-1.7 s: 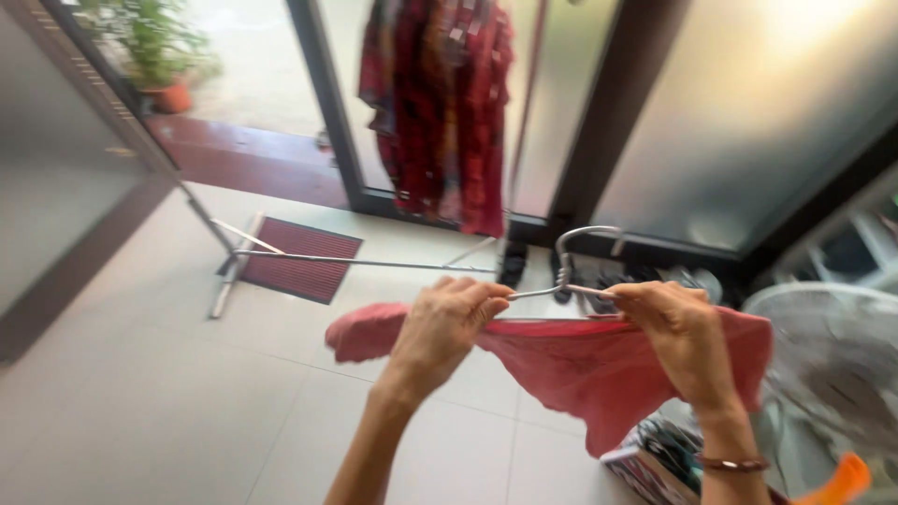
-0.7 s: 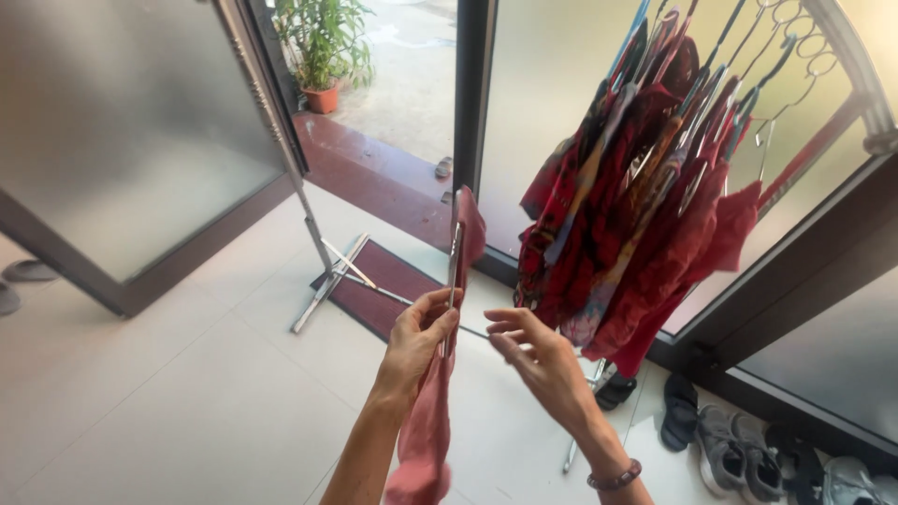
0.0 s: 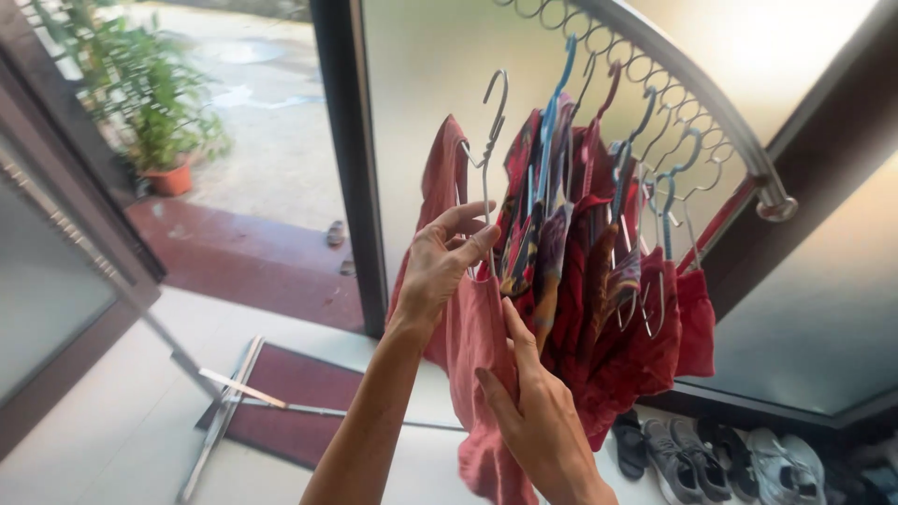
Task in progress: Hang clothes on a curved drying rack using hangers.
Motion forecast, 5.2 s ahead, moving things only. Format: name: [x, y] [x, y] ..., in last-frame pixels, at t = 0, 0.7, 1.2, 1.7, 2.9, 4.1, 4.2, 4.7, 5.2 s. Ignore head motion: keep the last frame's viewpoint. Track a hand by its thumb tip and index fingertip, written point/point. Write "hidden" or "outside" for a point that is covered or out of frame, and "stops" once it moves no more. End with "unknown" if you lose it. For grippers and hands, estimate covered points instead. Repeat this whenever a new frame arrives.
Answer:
pink shirt on a silver hanger: [470, 320] [471, 256] [453, 238] [411, 216] hidden hidden hidden hidden hidden
left hand: [496, 231]/[492, 206] [544, 161]/[548, 138] [502, 149]/[510, 131] [434, 271]/[436, 248] outside outside outside outside outside
right hand: [482, 370]/[511, 291] [493, 256]/[536, 220] [452, 247]/[497, 210] [438, 328]/[478, 289] outside outside outside outside outside

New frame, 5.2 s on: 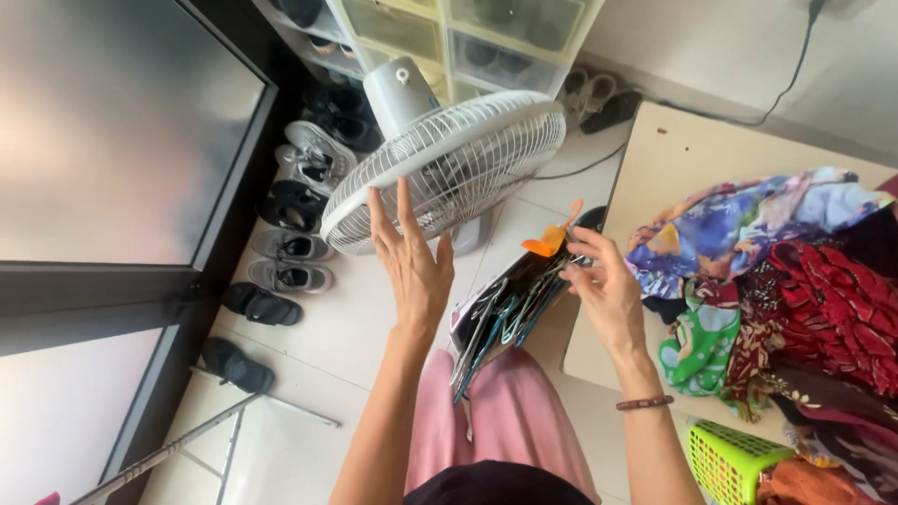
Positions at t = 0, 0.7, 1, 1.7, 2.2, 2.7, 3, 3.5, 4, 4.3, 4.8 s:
blue plastic hanger: hidden [544, 269] [544, 269] [549, 269] [572, 278] [577, 290] [588, 272] [601, 275] [630, 250] [620, 278] [664, 305]
left hand: [445, 239]/[399, 181] [484, 307]/[496, 280] [499, 302]/[508, 277] [512, 306]/[520, 289] [535, 306]/[541, 303] [542, 310]/[552, 313] [572, 295]/[579, 298] [578, 330]/[585, 326] [601, 361]/[609, 338] [597, 356]/[601, 333] [604, 365]/[621, 343]
right hand: [570, 267]/[580, 231] [550, 286]/[561, 264] [528, 302]/[548, 282] [527, 309]/[540, 299] [539, 318]/[544, 308] [545, 325]/[552, 314] [539, 338]/[561, 312] [599, 286]/[597, 272] [617, 264]/[620, 241] [612, 293]/[613, 269] [640, 319]/[638, 291]

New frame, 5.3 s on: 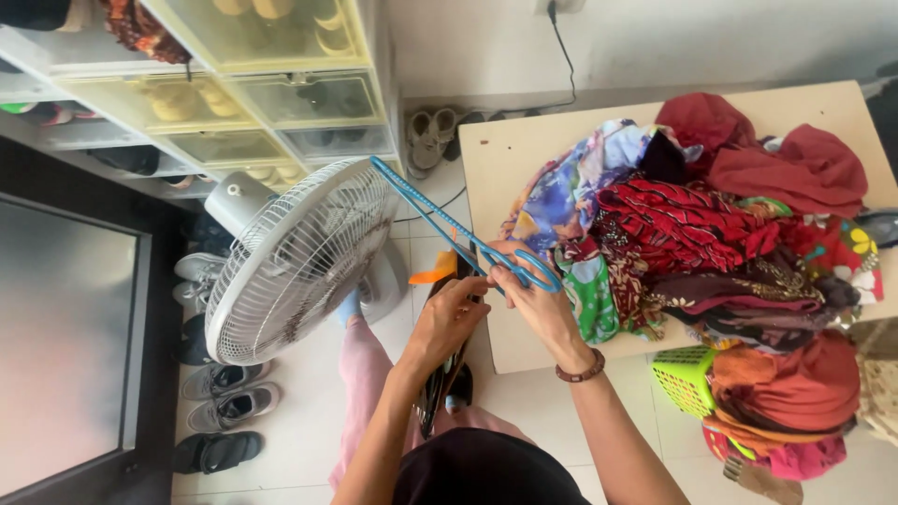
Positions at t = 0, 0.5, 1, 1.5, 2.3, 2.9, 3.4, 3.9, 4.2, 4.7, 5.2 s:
blue plastic hanger: [470, 241] [510, 254] [542, 260] [555, 287] [642, 440] [866, 431] outside outside outside outside outside
black floral top with maroon neckline: [730, 302] [730, 302] [730, 302] [730, 302] [730, 302] [730, 302] [730, 302] [744, 309] [758, 286] outside outside
left hand: [485, 308]/[488, 282] [512, 308]/[520, 283] [548, 315]/[555, 290] [551, 344]/[564, 317] [615, 463]/[626, 437] [768, 415]/[786, 402] [730, 352]/[736, 330] [698, 310]/[700, 293] [727, 290]/[721, 277] outside [893, 111]/[826, 110]
right hand: [494, 268]/[490, 253] [533, 282]/[528, 265] [567, 299]/[563, 278] [578, 326]/[574, 302] [659, 489]/[656, 460] [878, 487]/[873, 459] outside outside outside outside outside

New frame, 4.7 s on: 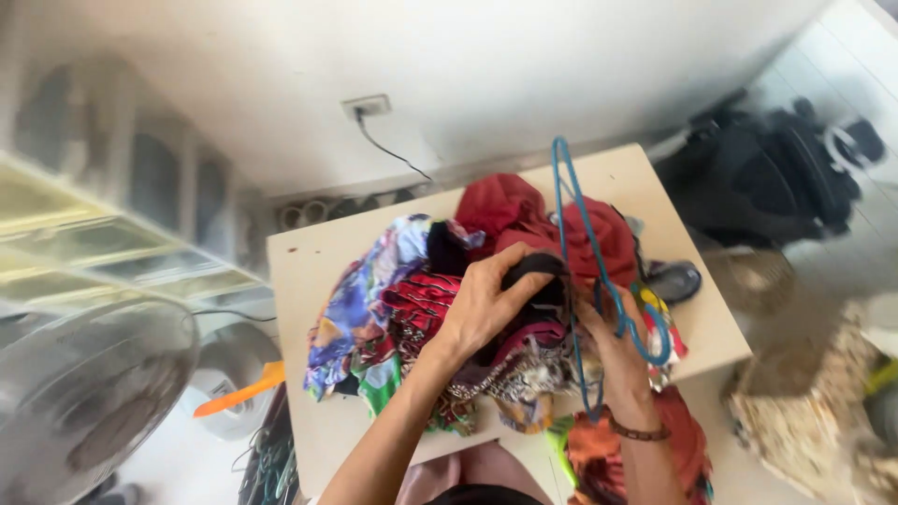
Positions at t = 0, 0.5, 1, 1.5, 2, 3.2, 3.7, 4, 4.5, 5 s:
blue plastic hanger: [596, 281] [541, 203] [512, 202] [348, 285] [309, 256] [428, 245] [461, 244] [460, 326] [341, 352] [267, 309]
black floral top with maroon neckline: [533, 311] [461, 302] [418, 311] [314, 360] [292, 356] [331, 378] [343, 425] [289, 426] [253, 451] [237, 473]
left hand: [544, 275]/[537, 265] [381, 269]/[375, 256] [318, 309]/[323, 297] [282, 309]/[293, 265] [214, 354]/[239, 293] [185, 354]/[135, 309] [209, 391]/[233, 362] [201, 334]/[214, 311] [242, 375]/[257, 353] [192, 363]/[188, 345]
right hand: [581, 305]/[590, 284] [536, 246]/[531, 219] [512, 240]/[513, 210] [353, 348]/[361, 307] [316, 297]/[318, 274] [394, 319]/[410, 281] [440, 315]/[452, 260] [484, 343]/[473, 318] [352, 369]/[350, 354] [355, 354]/[354, 348]

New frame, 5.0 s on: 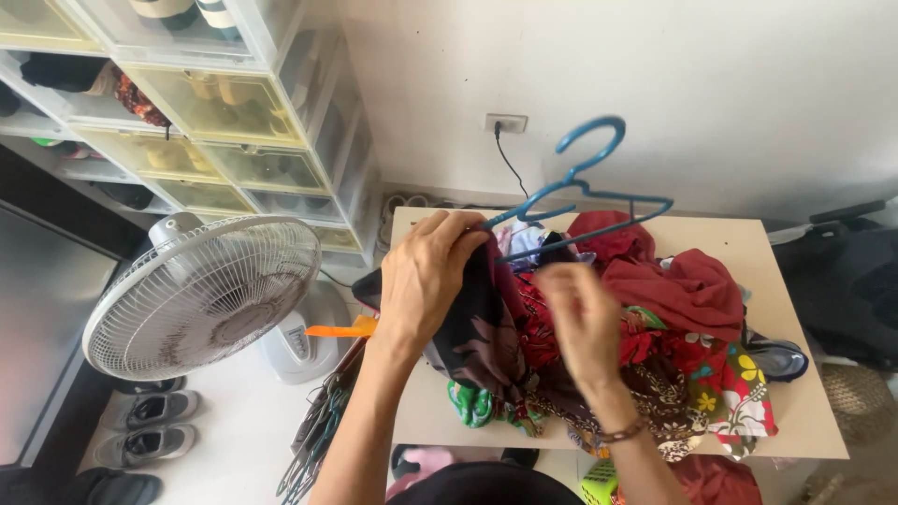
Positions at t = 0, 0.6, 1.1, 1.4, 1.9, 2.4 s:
blue plastic hanger: [547, 208] [492, 176] [413, 205] [402, 203] [392, 204] [391, 220]
black floral top with maroon neckline: [474, 325] [459, 334] [443, 326] [439, 315] [415, 329] [405, 330]
left hand: [481, 232]/[476, 221] [424, 204]/[419, 188] [339, 227]/[336, 210] [325, 224]/[318, 203] [321, 227]/[318, 211] [311, 237]/[310, 220]
right hand: [550, 281]/[546, 278] [502, 347]/[517, 309] [589, 277]/[594, 264] [586, 243]/[596, 232] [567, 209]/[563, 186] [544, 192]/[548, 191]

